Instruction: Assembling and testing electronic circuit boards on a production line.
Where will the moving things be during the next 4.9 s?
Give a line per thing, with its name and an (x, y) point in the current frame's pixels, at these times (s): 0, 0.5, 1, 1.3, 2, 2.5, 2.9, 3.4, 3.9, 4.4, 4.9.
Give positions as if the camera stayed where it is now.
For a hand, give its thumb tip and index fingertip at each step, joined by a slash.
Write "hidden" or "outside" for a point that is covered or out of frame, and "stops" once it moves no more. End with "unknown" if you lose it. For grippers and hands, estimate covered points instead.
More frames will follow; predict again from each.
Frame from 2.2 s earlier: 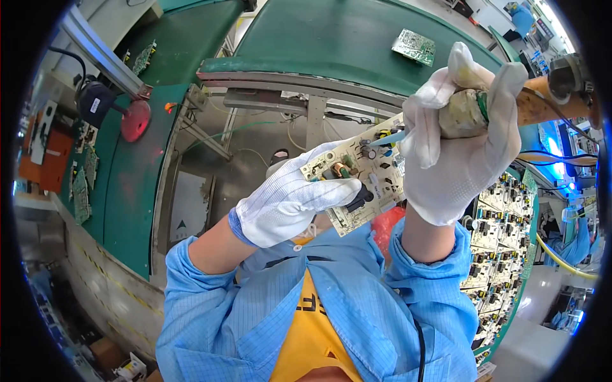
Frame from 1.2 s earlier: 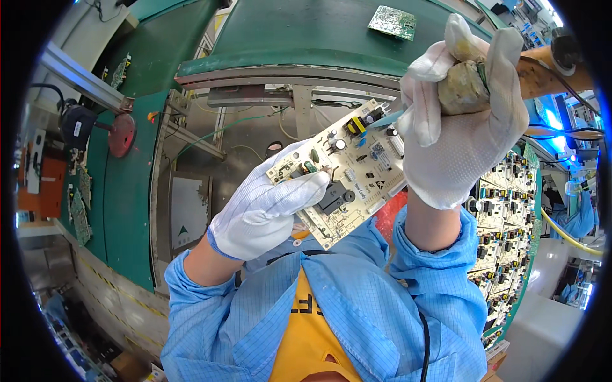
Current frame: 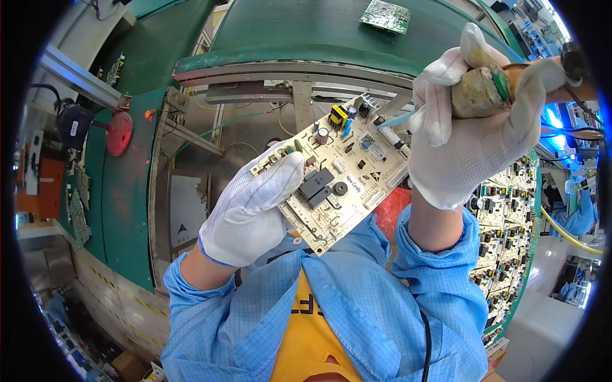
cream and green circuit board: (333, 172) (323, 165) (306, 149) (178, 24) (116, 70) stops
cream and green circuit board: (385, 16) (385, 16) (385, 16) (385, 16) (385, 16) outside (120, 145) (100, 183) (102, 180) (96, 164) (88, 200)
glue dispenser with blue nozzle: (493, 90) (497, 105) (495, 89) (516, 107) (520, 104) (509, 110) (504, 82) (510, 71) (512, 76) (506, 76) (497, 74)
left hand: (305, 191)/(305, 145) (267, 147)/(302, 136) (268, 161)/(290, 130) (187, 33)/(190, 24) (322, 11)/outside outside (133, 129)/(156, 102) (100, 181)/(110, 160) (103, 176)/(113, 156) (87, 171)/(103, 151) (111, 165)/(125, 134)
right hand: (545, 97)/(453, 28) (546, 113)/(486, 62) (540, 105)/(474, 49) (534, 100)/(499, 73) (539, 107)/(507, 81) (536, 113)/(494, 74) (528, 82)/(486, 49) (534, 68)/(469, 29) (533, 74)/(471, 36) (527, 77)/(471, 38) (520, 66)/(482, 28)

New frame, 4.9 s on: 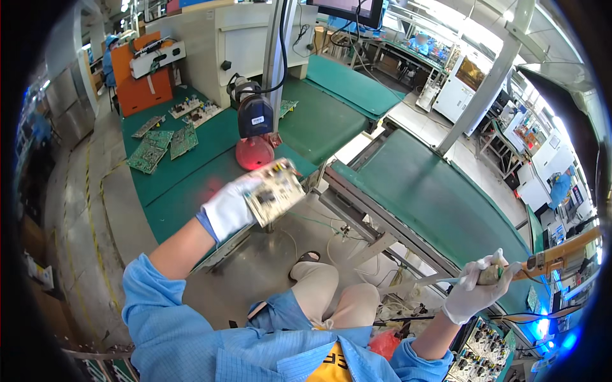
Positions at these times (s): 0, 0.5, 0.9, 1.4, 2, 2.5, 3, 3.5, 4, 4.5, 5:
cream and green circuit board: (274, 192) (402, 282) (421, 294) (423, 294) (415, 298) (421, 299) (413, 299) (412, 292) (407, 292) (394, 189) (305, 114)
glue dispenser with blue nozzle: (501, 273) (493, 264) (493, 275) (489, 279) (492, 277) (493, 280) (493, 283) (494, 288) (493, 289) (502, 293) (505, 286)
left hand: (263, 177)/(285, 170) (390, 280)/(403, 267) (406, 292)/(415, 282) (410, 294)/(416, 285) (387, 309)/(401, 283) (395, 294)/(403, 283) (382, 298)/(388, 276) (378, 273)/(388, 267) (367, 288)/(379, 263) (385, 186)/(390, 178) (323, 137)/(321, 125)
right hand: (514, 270)/(504, 252) (505, 258)/(492, 236) (512, 274)/(492, 244) (519, 284)/(491, 261) (500, 280)/(496, 258) (507, 279)/(494, 254) (514, 285)/(499, 256) (514, 296)/(496, 268) (514, 295)/(496, 266) (513, 293)/(502, 282) (513, 285)/(504, 268)

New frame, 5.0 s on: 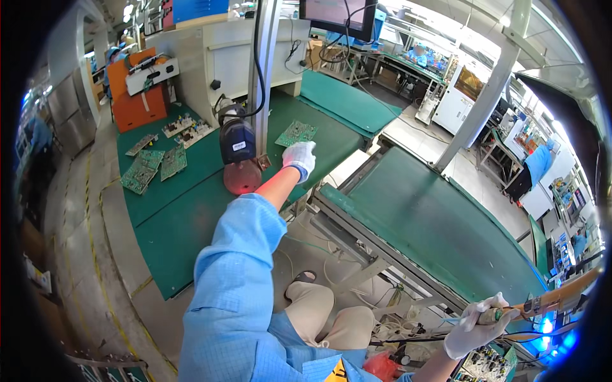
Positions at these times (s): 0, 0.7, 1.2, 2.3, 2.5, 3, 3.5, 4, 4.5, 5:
cream and green circuit board: (296, 135) (282, 130) stops
cream and green circuit board: (139, 177) (141, 175) (174, 217) (245, 209) (243, 198) (240, 200) (237, 183) (240, 204) (232, 219) (233, 221)
glue dispenser with blue nozzle: (503, 313) (506, 305) (507, 301) (503, 318) (504, 315) (503, 316) (500, 314) (502, 318) (497, 341) (497, 341)
left hand: (316, 157)/(314, 145) (156, 185)/(138, 162) (172, 233)/(166, 204) (232, 205)/(241, 209) (229, 193)/(239, 197) (227, 195)/(236, 199) (221, 166)/(231, 171) (228, 193)/(238, 199) (225, 220)/(233, 222) (222, 221)/(232, 228)
right hand: (511, 313)/(503, 295) (516, 302)/(504, 285) (517, 299)/(499, 281) (515, 317)/(499, 295) (515, 316)/(499, 294) (516, 317)/(498, 295) (515, 312)/(502, 295) (514, 317)/(505, 297) (411, 286)/(420, 266) (262, 207)/(267, 211)

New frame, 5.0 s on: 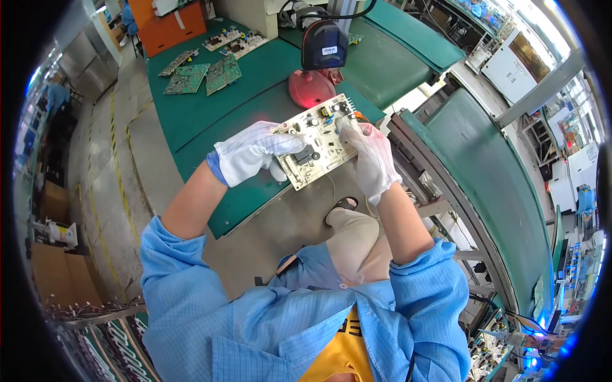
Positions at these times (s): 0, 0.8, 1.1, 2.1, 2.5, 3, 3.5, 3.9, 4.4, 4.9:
cream and green circuit board: (318, 141) (309, 113) (307, 111) (336, 123) (416, 90) (384, 58) (376, 64) (365, 51) stops
cream and green circuit board: (223, 74) (223, 74) (223, 74) (223, 74) (223, 74) (223, 74) (223, 74) (223, 74) (239, 76) (275, 144)
left hand: (301, 141)/(306, 149) (295, 101)/(301, 120) (297, 103)/(304, 119) (330, 145)/(330, 150) (397, 123)/(390, 106) (370, 65)/(363, 61) (384, 87)/(376, 67) (309, 126)/(296, 121) (237, 81)/(230, 77) (249, 145)/(255, 124)
right hand: (343, 128)/(343, 132) (330, 104)/(332, 117) (337, 93)/(333, 105) (379, 136)/(368, 138) (400, 195)/(389, 193) (416, 247)/(408, 246) (401, 236)/(395, 233) (398, 236)/(393, 236) (384, 225)/(378, 229) (462, 258)/(465, 249)

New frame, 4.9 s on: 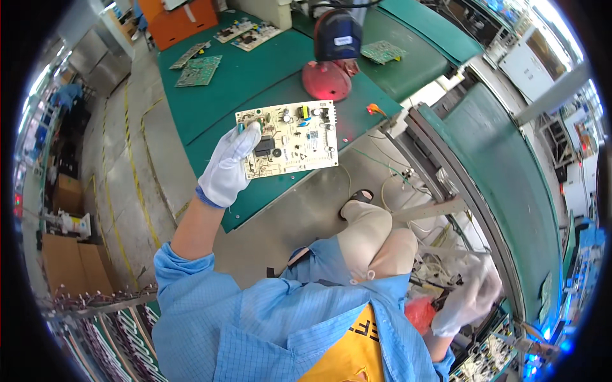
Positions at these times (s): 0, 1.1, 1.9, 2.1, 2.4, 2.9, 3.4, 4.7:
cream and green circuit board: (288, 138) (317, 108) (322, 90) (323, 119) (359, 155) (347, 130) (329, 123) (324, 109)
left hand: (261, 139)/(267, 117) (303, 105)/(312, 94) (294, 82)/(304, 79) (307, 104)/(323, 101) (343, 145)/(358, 134) (328, 135)/(343, 115) (313, 125)/(321, 108) (305, 110)/(318, 109)
right hand: (475, 264)/(479, 255) (492, 290)/(498, 285) (509, 306)/(517, 302) (516, 341)/(528, 338) (517, 352)/(525, 364) (430, 152)/(424, 144) (360, 114)/(358, 121) (348, 98)/(349, 110)

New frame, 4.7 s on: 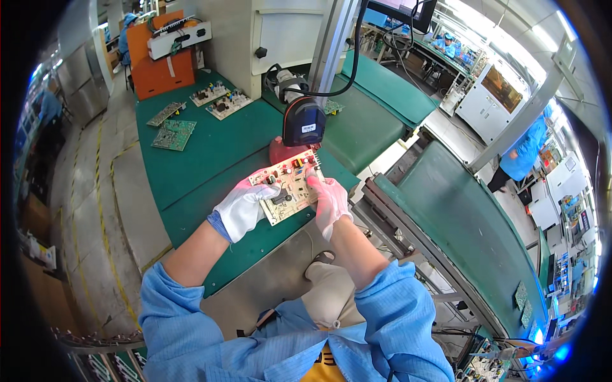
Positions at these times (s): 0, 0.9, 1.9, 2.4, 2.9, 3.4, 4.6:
cream and green circuit board: (288, 186) (291, 169) (378, 157) (359, 128) (342, 131) stops
cream and green circuit board: (174, 135) (174, 135) (174, 135) (174, 135) (174, 135) (209, 161) (263, 221)
glue dispenser with blue nozzle: (528, 347) (528, 347) (514, 334) (517, 343) (520, 328) (521, 320) (521, 326)
left hand: (271, 187)/(282, 185) (263, 159)/(272, 155) (380, 160)/(379, 144) (362, 148)/(365, 125) (221, 148)/(210, 130) (221, 180)/(200, 156) (235, 211)/(246, 180)
right hand: (310, 174)/(310, 184) (411, 232)/(411, 221) (527, 334)/(529, 314) (527, 337)/(525, 320) (534, 319)/(536, 303) (537, 314)/(540, 295) (531, 320)/(525, 303)

